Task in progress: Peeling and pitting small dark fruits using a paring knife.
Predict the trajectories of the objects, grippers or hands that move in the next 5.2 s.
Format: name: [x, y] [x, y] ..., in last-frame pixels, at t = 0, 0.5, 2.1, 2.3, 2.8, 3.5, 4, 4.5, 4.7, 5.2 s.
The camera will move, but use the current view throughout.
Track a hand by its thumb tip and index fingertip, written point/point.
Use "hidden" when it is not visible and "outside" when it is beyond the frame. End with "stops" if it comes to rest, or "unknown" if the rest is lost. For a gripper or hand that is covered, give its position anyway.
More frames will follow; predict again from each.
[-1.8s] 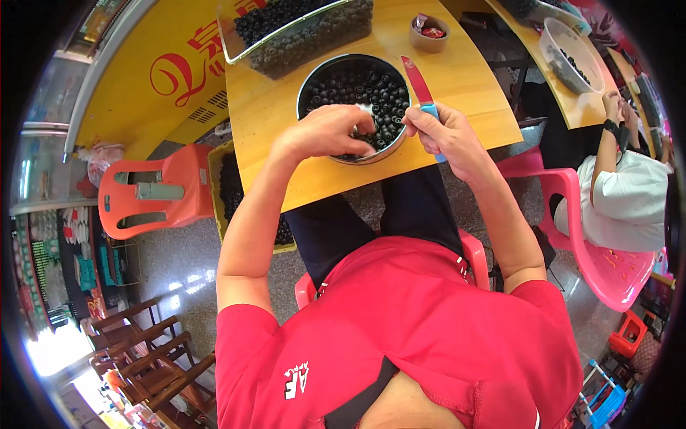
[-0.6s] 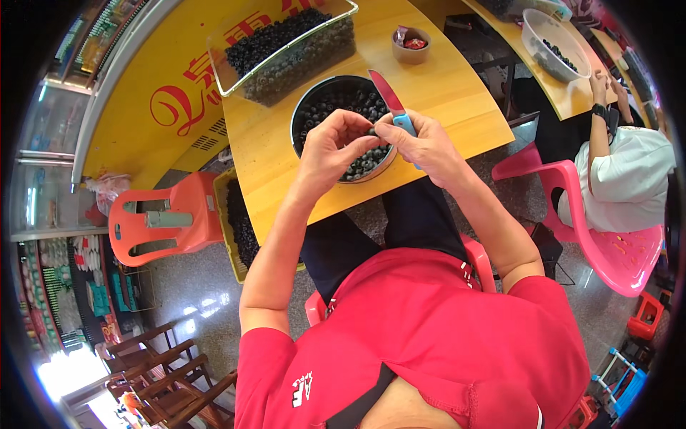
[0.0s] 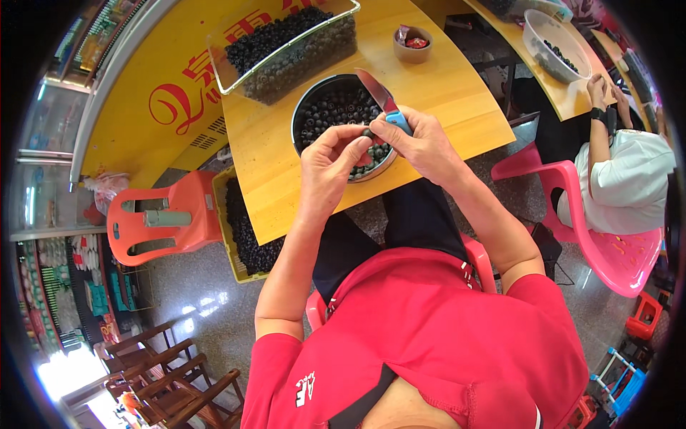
paring knife with blue handle: [391, 110] [369, 132] [417, 105] [417, 107] [390, 110] [392, 110] [394, 107] [367, 131] [366, 131] [374, 117]
small dark fruit: hidden hidden hidden hidden [361, 126] [362, 132] [364, 129] [357, 132] [356, 133] [352, 143]
left hand: [367, 142]/[365, 131] [358, 138]/[359, 131] [354, 137]/[348, 128] [358, 138]/[352, 127] [362, 134]/[358, 117] [368, 140]/[349, 107] [364, 138]/[363, 129] [356, 137]/[354, 132] [355, 137]/[353, 132] [356, 153]/[351, 140]
right hand: [377, 122]/[378, 129] [385, 138]/[385, 129] [403, 114]/[401, 124] [402, 117]/[399, 126] [374, 122]/[369, 126] [370, 126]/[370, 123] [377, 119]/[375, 124] [379, 136]/[379, 128] [380, 135]/[378, 125] [366, 144]/[368, 142]

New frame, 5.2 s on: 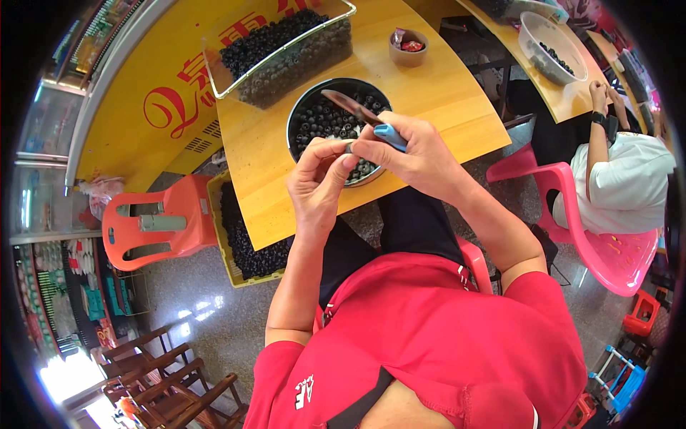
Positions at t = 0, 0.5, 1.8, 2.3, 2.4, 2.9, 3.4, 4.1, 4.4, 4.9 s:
paring knife with blue handle: [372, 121] [363, 137] [362, 136] [358, 139] [361, 137] [375, 133] [415, 116] [399, 114] [394, 114] [392, 117]
left hand: [354, 158]/[349, 145] [345, 153]/[345, 142] [345, 154]/[344, 144] [348, 160]/[348, 149] [347, 161]/[349, 151] [350, 162]/[347, 150] [349, 134]/[346, 124] [367, 141]/[366, 125] [368, 146]/[364, 126] [364, 146]/[357, 127]
right hand: [364, 148]/[366, 147] [369, 146]/[371, 138] [377, 145]/[377, 135] [377, 145]/[376, 136] [377, 144]/[376, 135] [363, 141]/[361, 159] [403, 124]/[397, 136] [381, 126]/[376, 132] [377, 126]/[372, 131] [374, 130]/[369, 131]

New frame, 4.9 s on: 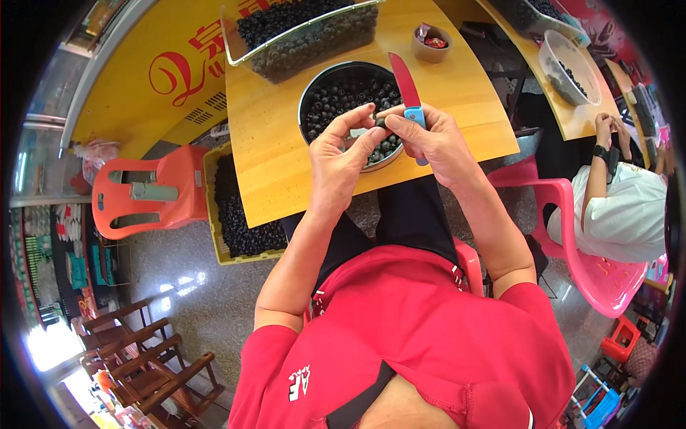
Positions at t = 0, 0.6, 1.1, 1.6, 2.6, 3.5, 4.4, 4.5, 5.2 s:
paring knife with blue handle: [413, 107] [414, 105] [382, 125] [388, 122] [374, 137] [374, 133] [393, 115] [393, 115] [422, 108]
small dark fruit: [381, 123] [382, 125] [371, 126] [380, 147] [361, 133] [359, 131] [362, 138] [361, 138] hidden
left hand: [379, 132]/[374, 113] [381, 134]/[379, 122] [371, 132]/[367, 128] [376, 150]/[373, 140] [359, 142]/[357, 133] [360, 141]/[358, 133] [363, 148]/[359, 133] [362, 148]/[358, 133] [219, 169]/[220, 165]
right hand: [393, 118]/[386, 118] [395, 119]/[389, 120] [394, 132]/[394, 122] [397, 128]/[397, 120] [384, 141]/[385, 133] [388, 136]/[384, 125] [378, 128]/[374, 135] [378, 128]/[374, 136] [410, 118]/[405, 129]

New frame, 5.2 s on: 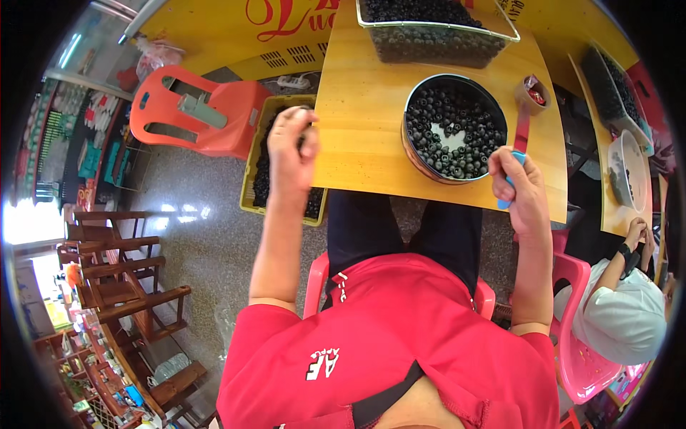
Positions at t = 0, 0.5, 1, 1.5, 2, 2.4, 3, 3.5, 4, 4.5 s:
paring knife with blue handle: [519, 150] [525, 161] [526, 166] [517, 156] [517, 156] [516, 153] [510, 139] stops
left hand: [302, 114]/[303, 110] [283, 92]/[283, 89] [449, 124]/[446, 120] [442, 127]/[442, 117] [447, 126]/[449, 120] [451, 137]/[454, 126] [475, 148]/[475, 133] [475, 154]/[478, 136] [473, 151]/[473, 133] [471, 157]/[475, 144]
right hand: [506, 154]/[496, 160] [517, 162]/[506, 165] [517, 168]/[505, 171] [507, 158]/[495, 162] [506, 157]/[495, 161] [504, 154]/[492, 157] [496, 143]/[484, 137] [493, 145]/[481, 146] [496, 145]/[487, 142] [496, 146]/[486, 148]

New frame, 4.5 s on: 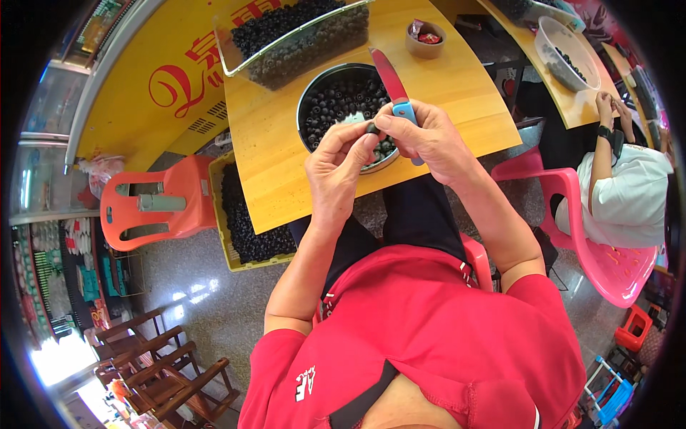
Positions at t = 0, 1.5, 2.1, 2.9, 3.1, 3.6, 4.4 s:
paring knife with blue handle: [401, 103] [378, 123] [390, 121] [377, 140] [378, 138] [377, 138] [406, 113]
small dark fruit: [372, 128] [380, 151] [365, 141] [367, 135] [367, 133] [365, 134] hidden
left hand: [372, 140]/[371, 126] [375, 152]/[375, 140] [365, 151]/[362, 138] [363, 146]/[362, 134] [366, 145]/[364, 133] [362, 145]/[361, 132] [350, 122]/[343, 119]
right hand: [383, 118]/[379, 124] [394, 132]/[393, 121] [375, 134]/[371, 143] [392, 141]/[390, 132] [395, 138]/[392, 128] [389, 138]/[388, 130] [409, 123]/[413, 115]

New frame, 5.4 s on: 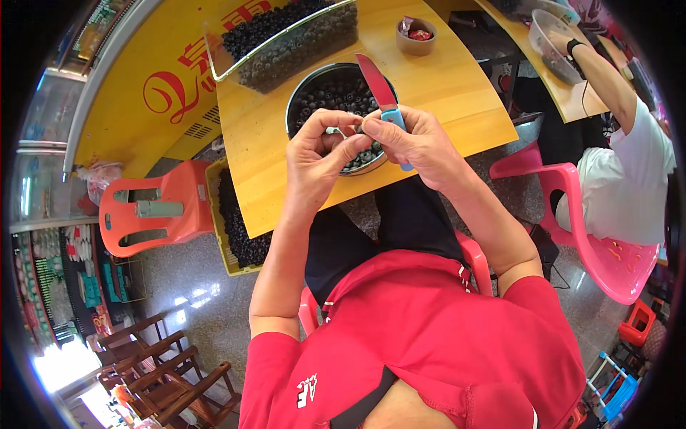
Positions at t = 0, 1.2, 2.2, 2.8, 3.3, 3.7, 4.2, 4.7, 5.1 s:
paring knife with blue handle: [388, 107] [385, 105] [359, 134] [377, 111] [397, 105] [397, 108] [379, 111] [382, 103] [391, 104]
small dark fruit: [360, 129] [355, 133] [343, 137] [355, 145] hidden hidden hidden hidden hidden
left hand: [363, 139]/[355, 122] [354, 143]/[355, 133] [341, 141]/[341, 132] [355, 155]/[347, 140] [306, 105]/[313, 113] [342, 131]/[334, 120] [361, 134]/[356, 117] [362, 134]/[353, 120] [369, 134]/[360, 126]
right hand: [373, 120]/[362, 127] [365, 121]/[365, 127] [379, 135]/[376, 127] [358, 130]/[365, 139] [381, 117]/[382, 130] [383, 120]/[383, 131] [368, 115]/[366, 136] [366, 111]/[364, 124] [377, 114]/[369, 118]

